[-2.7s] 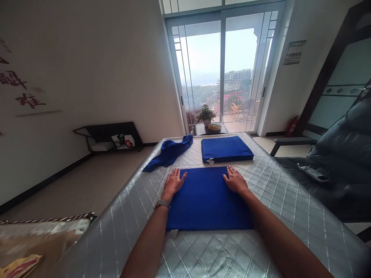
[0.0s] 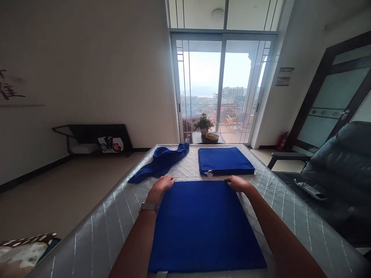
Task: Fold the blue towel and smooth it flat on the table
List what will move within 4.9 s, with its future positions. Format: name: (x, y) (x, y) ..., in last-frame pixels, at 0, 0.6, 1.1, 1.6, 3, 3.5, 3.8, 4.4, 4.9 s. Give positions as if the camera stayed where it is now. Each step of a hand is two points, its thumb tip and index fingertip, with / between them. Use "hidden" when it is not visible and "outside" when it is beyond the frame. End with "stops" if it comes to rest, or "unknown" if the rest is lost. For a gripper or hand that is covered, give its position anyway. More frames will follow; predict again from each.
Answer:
folded blue towel with white tag: (203, 220) (202, 218) (202, 218) (202, 215) (202, 211) stops
left hand: (176, 178)/(175, 180) (171, 182)/(172, 182) (172, 181)/(173, 181) (173, 180)/(171, 179) (183, 174)/(183, 172) (189, 179)/(190, 175) (189, 180)/(190, 175) (227, 188)/(224, 180) (216, 185)/(212, 177)
right hand: (227, 182)/(223, 181) (229, 178)/(230, 179) (227, 179)/(228, 178) (230, 176)/(227, 176) (213, 180)/(218, 175) (217, 180)/(220, 173) (220, 184)/(223, 176) stops

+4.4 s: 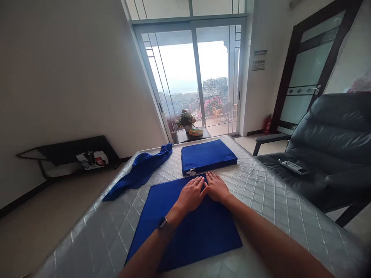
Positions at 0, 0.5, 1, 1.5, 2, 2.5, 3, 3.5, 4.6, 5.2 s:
left hand: (208, 187)/(206, 178) (199, 186)/(196, 177) (163, 190)/(156, 183) (161, 190)/(156, 183) (162, 189)/(155, 182) (161, 189)/(155, 183) (162, 187)/(163, 180) (211, 188)/(212, 180) (165, 208)/(158, 196) (165, 208)/(157, 197)

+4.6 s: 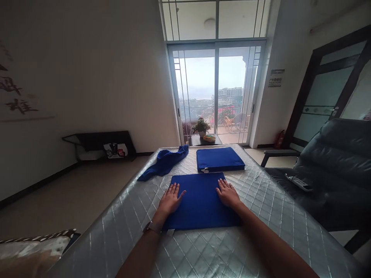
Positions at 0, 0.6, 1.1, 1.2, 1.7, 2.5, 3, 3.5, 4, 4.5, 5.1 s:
left hand: (185, 193)/(179, 185) (185, 192)/(178, 185) (184, 193)/(177, 185) (184, 193)/(176, 185) (223, 208)/(219, 194) (181, 204)/(177, 194) (177, 205)/(172, 195) (178, 205)/(174, 194) (223, 219)/(221, 202) (203, 216)/(198, 203) (183, 221)/(173, 205)

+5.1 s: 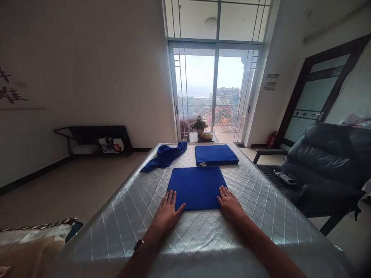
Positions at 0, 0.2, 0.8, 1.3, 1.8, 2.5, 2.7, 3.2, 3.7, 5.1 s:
right hand: (217, 198)/(219, 188) (218, 197)/(219, 188) (217, 198)/(219, 188) (213, 186)/(217, 179) (215, 185)/(218, 178) (217, 187)/(216, 179) (216, 186)/(217, 179) (216, 185)/(217, 179) (215, 186)/(217, 179) (212, 176)/(214, 171)

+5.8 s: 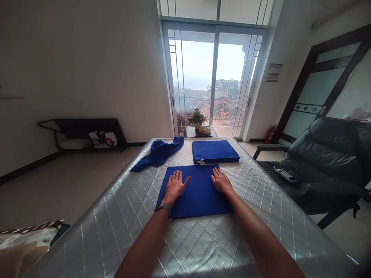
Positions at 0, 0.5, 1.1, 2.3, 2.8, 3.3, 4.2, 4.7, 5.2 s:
left hand: (189, 177)/(180, 172) (180, 178)/(170, 172) (180, 178)/(170, 173) (216, 174)/(214, 169) (215, 168)/(215, 165) (186, 172)/(183, 167) (168, 166)/(168, 166) (168, 166)/(168, 165) (172, 166)/(168, 164)
right hand: (212, 176)/(213, 169) (212, 176)/(214, 169) (210, 171)/(213, 165) (210, 174)/(212, 166) (212, 173)/(212, 166) (211, 171)/(213, 165) (210, 172)/(213, 165) (213, 177)/(214, 169) (212, 184)/(215, 176)

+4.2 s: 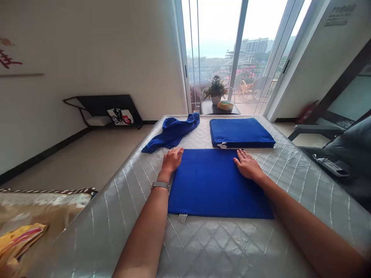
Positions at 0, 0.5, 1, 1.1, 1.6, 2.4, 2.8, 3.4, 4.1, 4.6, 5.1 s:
left hand: (182, 149)/(183, 149) (183, 150)/(183, 148) (187, 149)/(183, 147) (194, 150)/(189, 146) (238, 177)/(231, 164) (197, 169)/(186, 159) (196, 169)/(186, 160) (231, 186)/(223, 168) (198, 193)/(189, 177) (193, 197)/(181, 179) (194, 200)/(180, 181)
right hand: (234, 159)/(238, 151) (241, 167)/(242, 157) (239, 177)/(242, 165) (239, 176)/(242, 166) (240, 177)/(242, 166) (240, 177)/(243, 166) (240, 184)/(243, 172) (241, 185)/(244, 172) unknown

